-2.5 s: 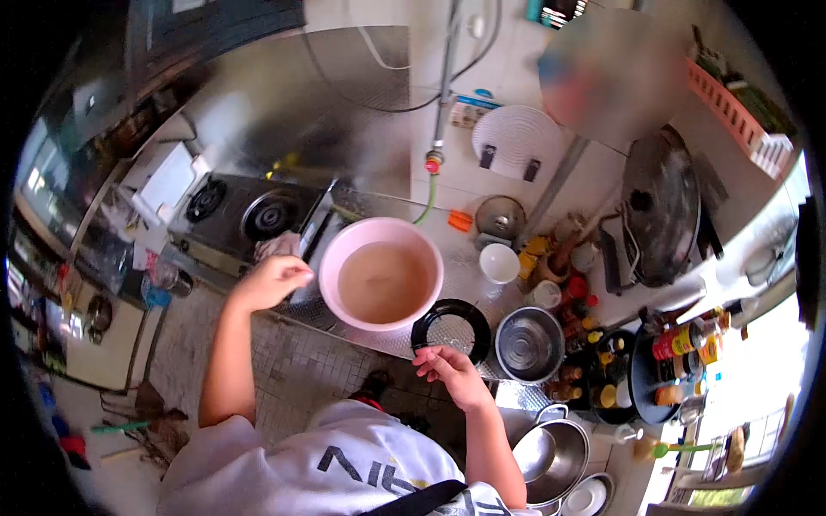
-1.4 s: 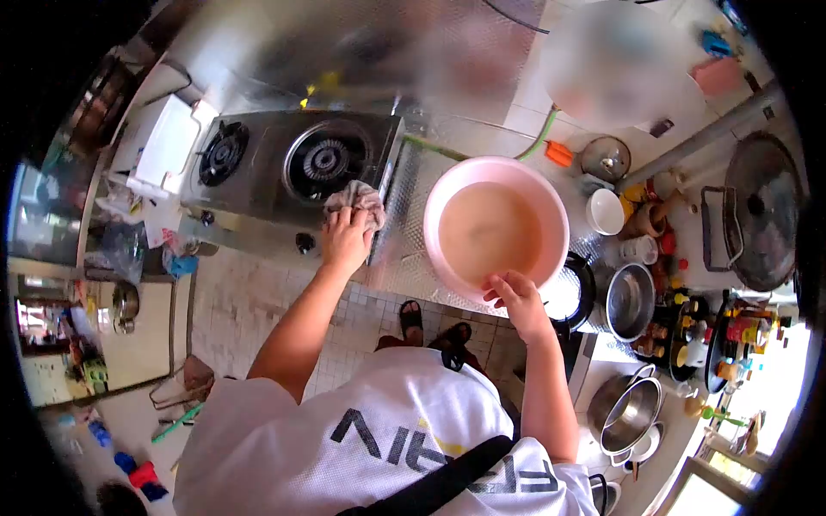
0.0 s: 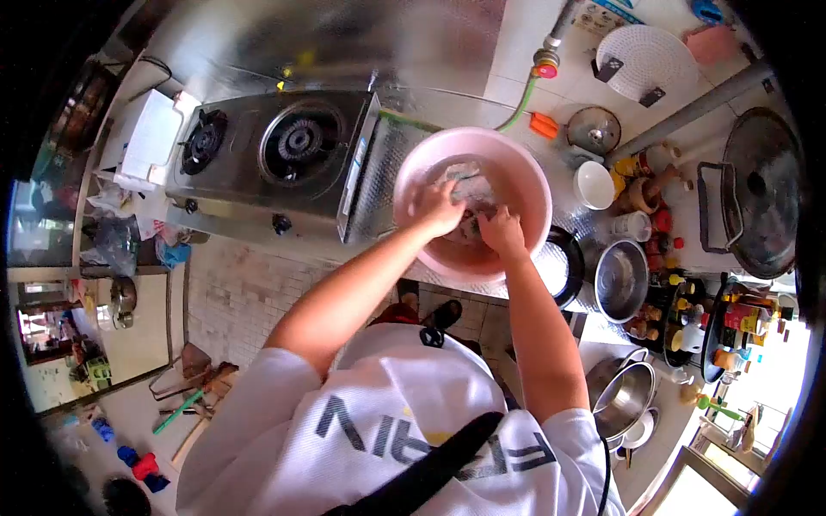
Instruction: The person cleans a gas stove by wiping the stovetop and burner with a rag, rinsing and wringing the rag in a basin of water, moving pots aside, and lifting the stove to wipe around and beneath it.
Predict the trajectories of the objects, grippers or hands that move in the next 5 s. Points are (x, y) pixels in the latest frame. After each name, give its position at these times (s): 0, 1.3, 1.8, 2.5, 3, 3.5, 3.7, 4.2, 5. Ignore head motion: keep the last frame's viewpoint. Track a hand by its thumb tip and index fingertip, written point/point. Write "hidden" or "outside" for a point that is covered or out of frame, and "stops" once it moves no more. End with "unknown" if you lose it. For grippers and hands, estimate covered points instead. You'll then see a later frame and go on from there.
patterned pinkish-grey rag: (467, 196) (494, 228) (485, 220) (480, 226) (489, 200) (502, 213) (485, 212) (487, 201) (479, 210)
left hand: (462, 203)/(451, 183) (513, 199)/(505, 211) (477, 183)/(466, 181) (480, 178)/(483, 186) (479, 203)/(474, 192) (502, 192)/(499, 204) (474, 188)/(474, 198) (488, 196)/(476, 197) (472, 198)/(468, 187)
right hand: (477, 215)/(497, 207) (504, 190)/(485, 187) (495, 212)/(499, 209) (489, 186)/(470, 190) (495, 213)/(496, 216) (513, 190)/(485, 184) (488, 203)/(481, 202) (500, 195)/(479, 198) (490, 207)/(480, 207)

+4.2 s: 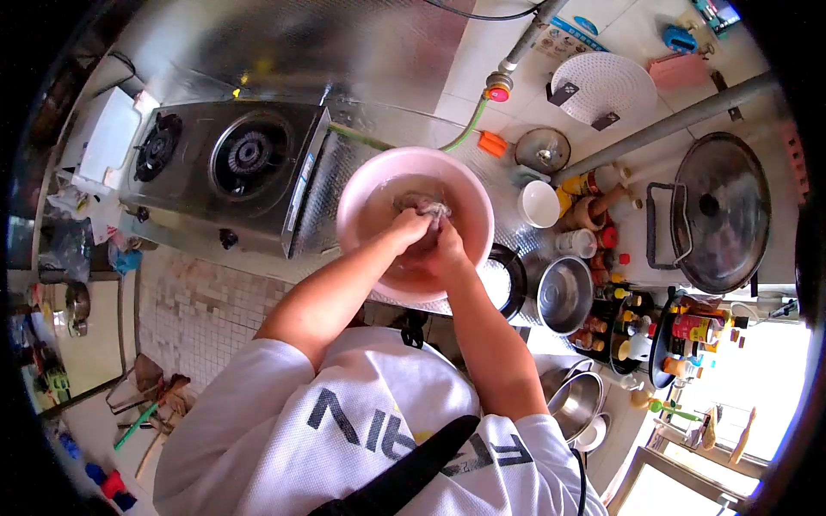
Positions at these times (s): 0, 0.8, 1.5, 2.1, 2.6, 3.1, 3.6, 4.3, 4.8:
patterned pinkish-grey rag: (430, 221) (423, 229) (425, 225) (439, 240) (431, 220) (427, 218) (429, 225) stops
left hand: (431, 215)/(419, 215) (415, 216)/(412, 205) (402, 199)/(398, 188) (442, 210)/(443, 222) (430, 194)/(439, 210) (434, 205)/(427, 201) (428, 216)/(435, 206) (429, 218)/(435, 206) (434, 203)/(437, 182)
right hand: (443, 214)/(422, 216) (432, 227)/(423, 226) (446, 222)/(446, 208) (452, 207)/(430, 203) (444, 205)/(441, 207) (447, 208)/(425, 204) (441, 210)/(426, 209) (437, 205)/(422, 203) (441, 203)/(421, 197)

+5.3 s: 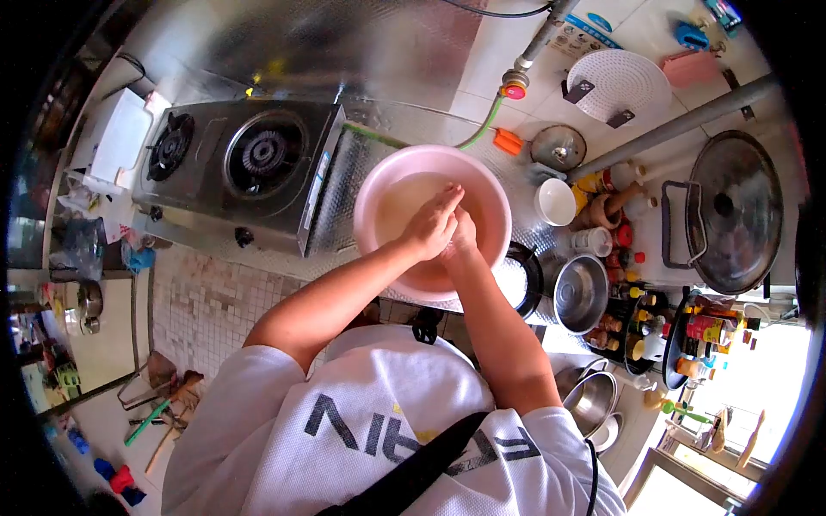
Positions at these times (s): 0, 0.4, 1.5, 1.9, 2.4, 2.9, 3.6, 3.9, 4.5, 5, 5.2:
patterned pinkish-grey rag: (453, 228) (453, 227) (369, 190) (324, 123) (323, 131) (297, 203) (247, 305) (328, 289) (287, 315) (285, 275) (287, 265)
left hand: (449, 214)/(460, 190) (452, 219)/(461, 191) (346, 135)/(329, 149) (335, 127)/(322, 94) (321, 164)/(316, 134) (311, 242)/(291, 206) (238, 298)/(239, 291) (323, 299)/(324, 282) (193, 222)/(207, 229) (162, 210)/(186, 218) (167, 200)/(184, 211)
right hand: (453, 199)/(437, 194) (458, 201)/(440, 201) (403, 192)/(416, 174) (407, 186)/(414, 175) (398, 200)/(400, 197) (392, 218)/(389, 220) (384, 262)/(377, 254) (329, 311)/(323, 271) (281, 307)/(290, 292) (299, 259)/(298, 257) (306, 243)/(309, 240)

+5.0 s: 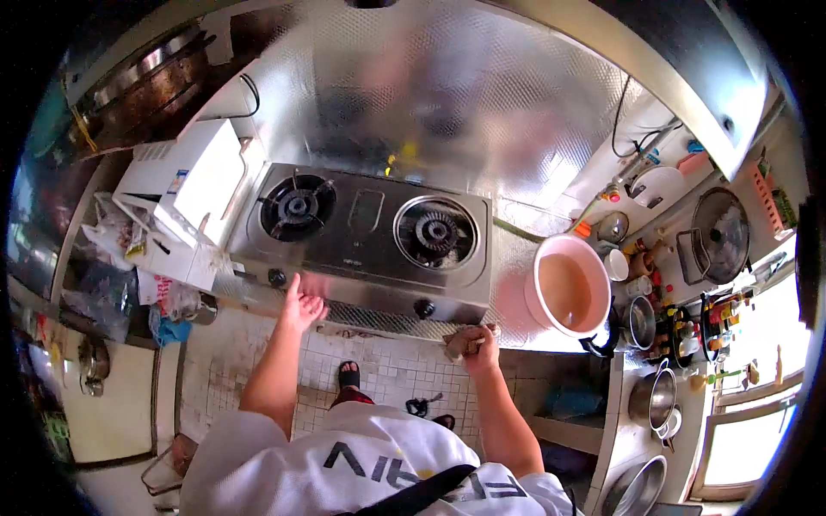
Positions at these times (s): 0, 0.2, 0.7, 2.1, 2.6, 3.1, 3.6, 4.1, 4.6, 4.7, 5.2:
patterned pinkish-grey rag: (465, 342) (452, 336) (449, 331) (482, 302) (482, 308) (434, 345) (429, 334) (472, 328) (491, 302) (487, 304) (481, 321)
steel two-burner gas stove: (365, 232) (364, 232) (362, 232) (364, 226) (391, 230) (378, 161) (359, 200) (391, 246) stops
left hand: (296, 274)/(307, 289) (300, 265)/(309, 282) (304, 264)/(309, 275) (330, 263)/(332, 264) (350, 251)/(354, 253) (353, 244)/(358, 246) (349, 249)/(356, 249) (333, 253)/(339, 259) (339, 252)/(338, 259) (342, 253)/(343, 259) (343, 243)/(340, 252)
right hand: (483, 325)/(477, 325) (483, 313)/(471, 312) (485, 299)/(467, 301) (507, 281)/(507, 286) (508, 304)/(507, 302) (443, 349)/(435, 331) (435, 340)/(426, 324) (478, 328)/(461, 316) (494, 301)/(476, 296) (486, 306)/(475, 300) (478, 333)/(465, 318)

